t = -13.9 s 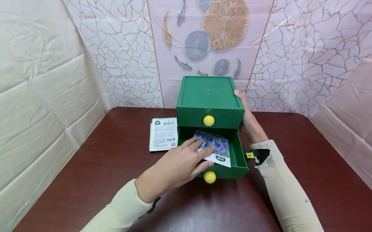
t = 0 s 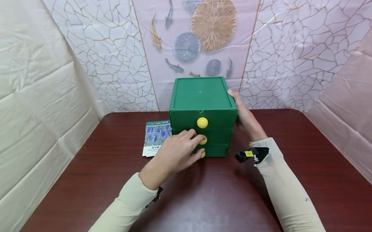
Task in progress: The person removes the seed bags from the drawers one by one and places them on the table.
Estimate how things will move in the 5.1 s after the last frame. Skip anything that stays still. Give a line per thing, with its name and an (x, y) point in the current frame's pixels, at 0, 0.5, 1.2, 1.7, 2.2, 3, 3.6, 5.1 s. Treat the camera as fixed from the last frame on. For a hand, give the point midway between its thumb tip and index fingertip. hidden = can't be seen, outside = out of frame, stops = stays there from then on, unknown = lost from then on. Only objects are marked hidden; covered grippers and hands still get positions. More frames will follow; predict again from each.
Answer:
green drawer with yellow knob: (206, 151) (206, 151) (206, 151) (203, 151) (203, 151) (202, 155) (202, 158) (202, 165)
left hand: (207, 145) (206, 159) (207, 157) (204, 157) (203, 158) (204, 164) (205, 169) (208, 185)

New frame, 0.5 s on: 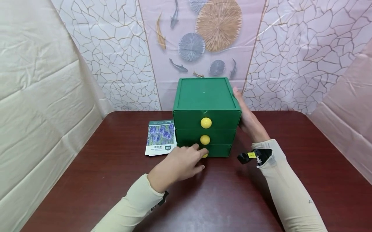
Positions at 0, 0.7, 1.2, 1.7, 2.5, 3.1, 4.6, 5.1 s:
green drawer with yellow knob: (206, 151) (206, 151) (206, 151) (205, 151) (205, 155) (205, 158) (205, 165) (206, 167)
left hand: (208, 159) (209, 157) (206, 157) (206, 158) (206, 164) (208, 170) (211, 185) (212, 189)

